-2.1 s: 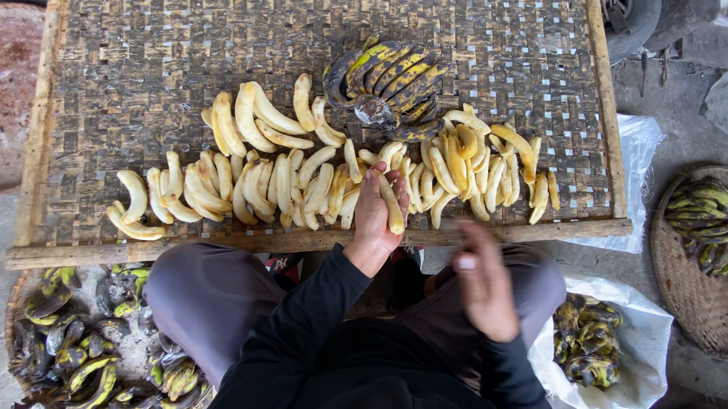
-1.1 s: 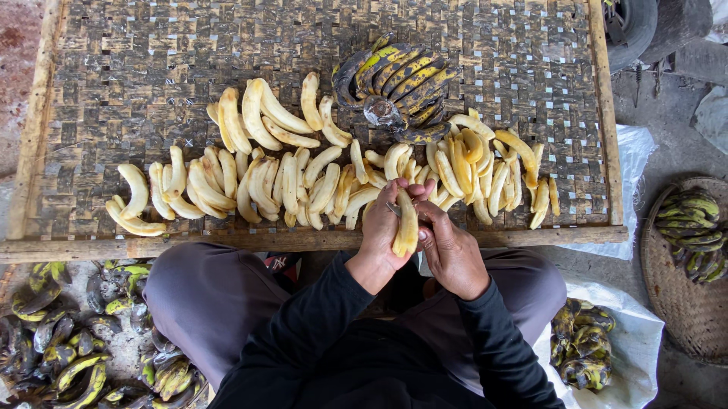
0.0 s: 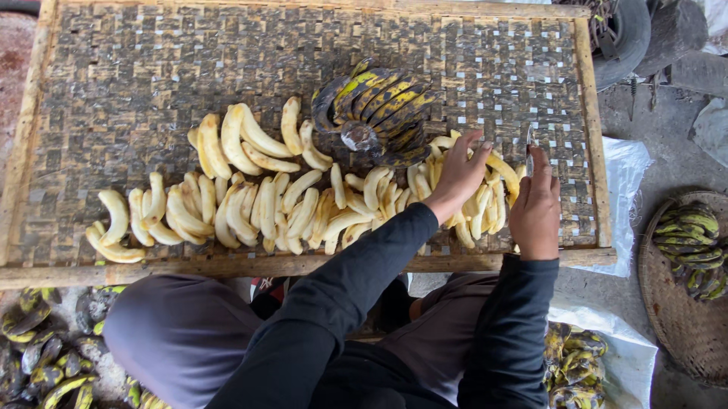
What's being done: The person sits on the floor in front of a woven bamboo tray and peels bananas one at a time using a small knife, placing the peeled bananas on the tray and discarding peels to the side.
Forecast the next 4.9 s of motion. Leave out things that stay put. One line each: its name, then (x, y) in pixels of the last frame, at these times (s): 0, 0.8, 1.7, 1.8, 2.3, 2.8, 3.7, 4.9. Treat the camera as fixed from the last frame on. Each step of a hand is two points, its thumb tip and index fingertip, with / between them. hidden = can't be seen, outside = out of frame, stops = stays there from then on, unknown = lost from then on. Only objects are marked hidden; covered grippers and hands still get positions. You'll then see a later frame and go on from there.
small knife: (529, 148) (501, 152) (377, 201) (377, 203) (373, 206) (465, 172) (413, 207) (437, 188)
banana: hidden (361, 120) (362, 180) (363, 183) (368, 193) (367, 198) (370, 207) (389, 224)
left hand: (484, 146)/(477, 135) (373, 134)/(359, 118) (342, 156)/(345, 153) (345, 161)/(350, 160) (353, 178)/(358, 176) (357, 183)/(381, 174) (351, 194)/(366, 182) (381, 200)/(383, 192)
right hand: (526, 177)/(533, 144) (504, 183)/(515, 156) (385, 217)/(395, 181) (385, 220)/(393, 182) (384, 219)/(396, 192) (462, 193)/(459, 177) (392, 208)/(402, 204) (413, 195)/(403, 199)

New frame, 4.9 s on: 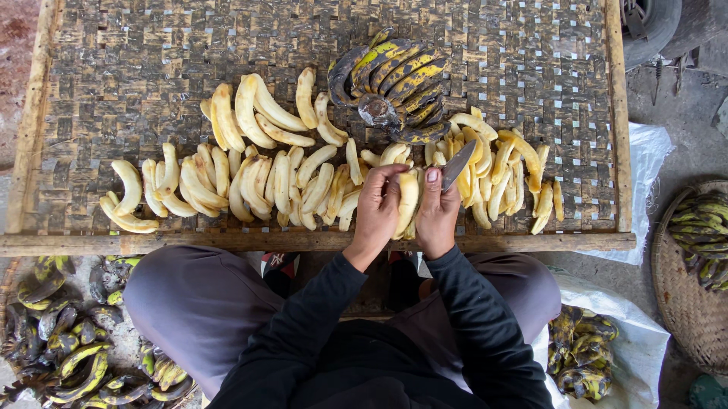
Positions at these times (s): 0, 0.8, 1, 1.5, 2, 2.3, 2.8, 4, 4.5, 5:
small knife: (457, 166) (568, 257) (596, 279) (664, 335) (384, 245) (384, 246) (378, 225) (482, 254) (547, 174) (528, 160)
banana: (406, 202) (376, 189) (360, 184) (373, 193) (378, 198) (377, 200) (383, 211) (404, 221) (479, 168) (474, 171)
left hand: (398, 178)/(400, 170) (360, 158)/(387, 154) (341, 155)/(362, 137) (347, 158)/(361, 147) (352, 159)/(364, 153) (349, 159)/(363, 155) (362, 166)/(374, 166) (398, 180)/(414, 177) (482, 124)/(475, 98) (437, 74)/(450, 68)
right hand: (432, 173)/(421, 176) outside/(719, 328) (632, 331)/(664, 349) (683, 339)/(707, 340) (392, 258)/(396, 221) (393, 257)/(398, 219) (398, 243)/(402, 208) (440, 210)/(426, 171) (539, 186)/(565, 164) (515, 187)/(539, 164)

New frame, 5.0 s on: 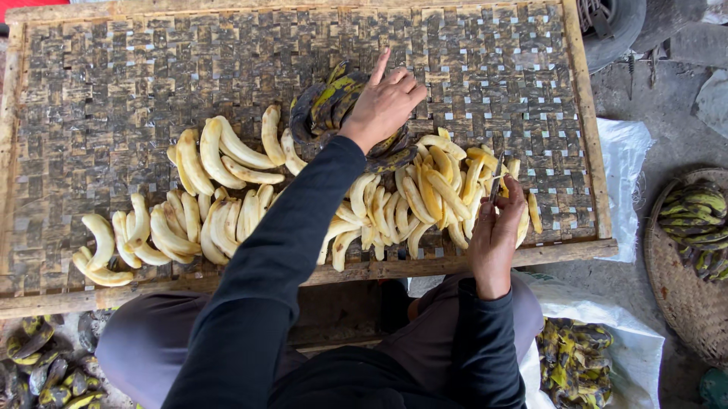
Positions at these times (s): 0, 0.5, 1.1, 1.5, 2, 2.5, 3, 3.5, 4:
small knife: (497, 177) (472, 184) (374, 223) (358, 232) (359, 230) (476, 201) (391, 224) (408, 219) (567, 255)
banana: hidden (334, 118) (348, 161) (363, 198) (364, 203) (358, 224) (370, 212) (363, 230) (397, 252)
banana peel: hidden hidden hidden hidden hidden (447, 184) (409, 221) (377, 252) (498, 257)
left hand: (402, 97)/(414, 90) (350, 133)/(333, 115) (348, 143)/(343, 140) (348, 176)/(344, 176) (352, 186)/(351, 180) (357, 203)/(374, 196) (357, 212)/(375, 200) (354, 211)/(378, 205) (394, 247)/(413, 224)
right hand: (488, 205)/(508, 181) (467, 205)/(484, 181) (385, 233)/(397, 199) (367, 243)/(375, 206) (373, 242)/(380, 218) (471, 213)/(473, 193) (379, 231)/(389, 213) (388, 228)/(396, 215) (528, 261)/(540, 252)

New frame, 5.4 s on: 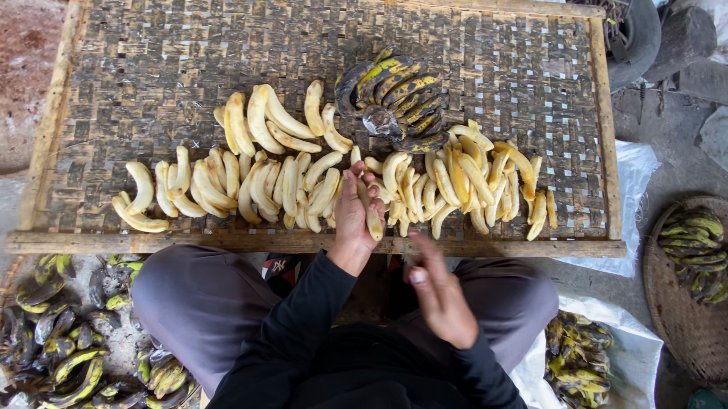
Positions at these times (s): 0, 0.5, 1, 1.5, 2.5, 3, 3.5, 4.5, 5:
small knife: hidden (380, 247) (381, 218) (379, 194) (461, 157) (450, 167) (459, 165) (407, 183) (466, 179)
banana: (370, 209) (377, 212) (391, 228) (391, 227) hidden hidden hidden hidden hidden
banana: hidden hidden hidden hidden hidden hidden (372, 88) (410, 189) (369, 175)
left hand: (346, 172)/(360, 167) (353, 178)/(369, 180) (376, 187)/(390, 193) (384, 189)/(396, 187) (422, 95)/(427, 67) (405, 97)/(427, 83) (383, 93)/(375, 73) (398, 203)/(403, 179) (378, 181)/(360, 158)
right hand: (421, 270)/(423, 233) (389, 256)/(392, 224) (399, 234)/(402, 205) (397, 218)/(397, 195) (462, 180)/(472, 151) (453, 190)/(466, 159) (460, 188)/(472, 161) (415, 200)/(427, 179) (475, 182)/(458, 189)

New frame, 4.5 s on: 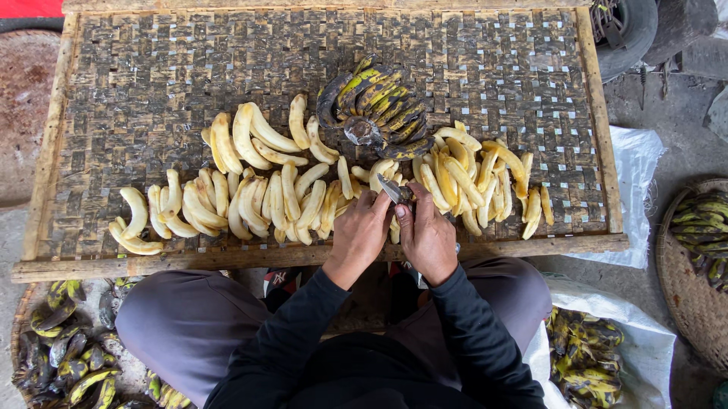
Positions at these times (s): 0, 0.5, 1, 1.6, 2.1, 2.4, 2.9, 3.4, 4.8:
small knife: (392, 190) (453, 182) (388, 205) (430, 197) (709, 307) (658, 306) (589, 306) (369, 254) (430, 257)
banana: (398, 195) (352, 185) (382, 202) (381, 209) (367, 206) (351, 207) (359, 206) (359, 211) (434, 203)
banana peel: hidden (411, 179) (393, 205) (395, 218) (651, 267) hidden hidden hidden hidden
left hand: (387, 210)/(390, 186) (363, 190)/(341, 169) (361, 199)/(379, 190) (363, 201)/(382, 193) (357, 189)/(367, 174) (342, 182)/(357, 172) (336, 174)/(352, 162) (331, 179)/(352, 171) (403, 160)/(421, 145)
right hand: (402, 207)/(413, 185) (462, 185)/(447, 192) (382, 216)/(401, 193) (405, 204)/(408, 195) (673, 282)/(681, 281) (615, 352)/(646, 368) (645, 309)/(664, 294) (378, 266)/(382, 233) (447, 191)/(433, 176)

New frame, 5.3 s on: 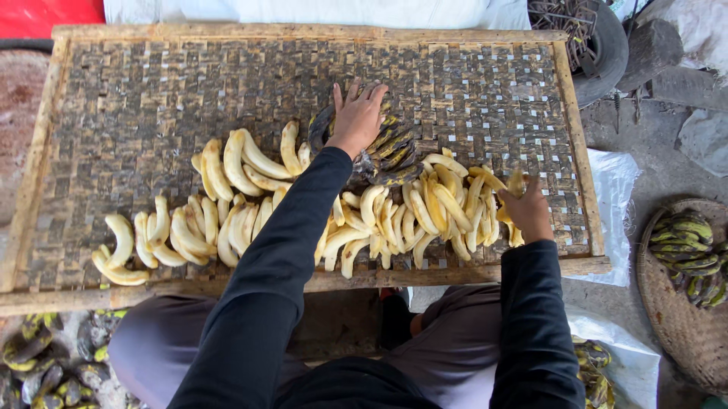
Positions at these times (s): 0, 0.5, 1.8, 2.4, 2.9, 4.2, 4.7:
small knife: hidden hidden (380, 196) (381, 191) (448, 195) (457, 199) (664, 357)
banana: (515, 184) (507, 202) stops
banana: hidden hidden (373, 189) (383, 198) (293, 189) (377, 228) (341, 227)
left hand: (385, 113)/(388, 83) (368, 116)/(388, 116) (380, 205)/(374, 176) (378, 213)/(378, 195) (276, 195)/(264, 174) (374, 218)/(370, 190) (327, 200)/(341, 192)
right hand: (499, 187)/(525, 174) (502, 187)/(524, 173) (392, 210)/(396, 180) (389, 204)/(387, 194) (457, 179)/(439, 187) (432, 210)/(425, 205) (642, 356)/(669, 370)

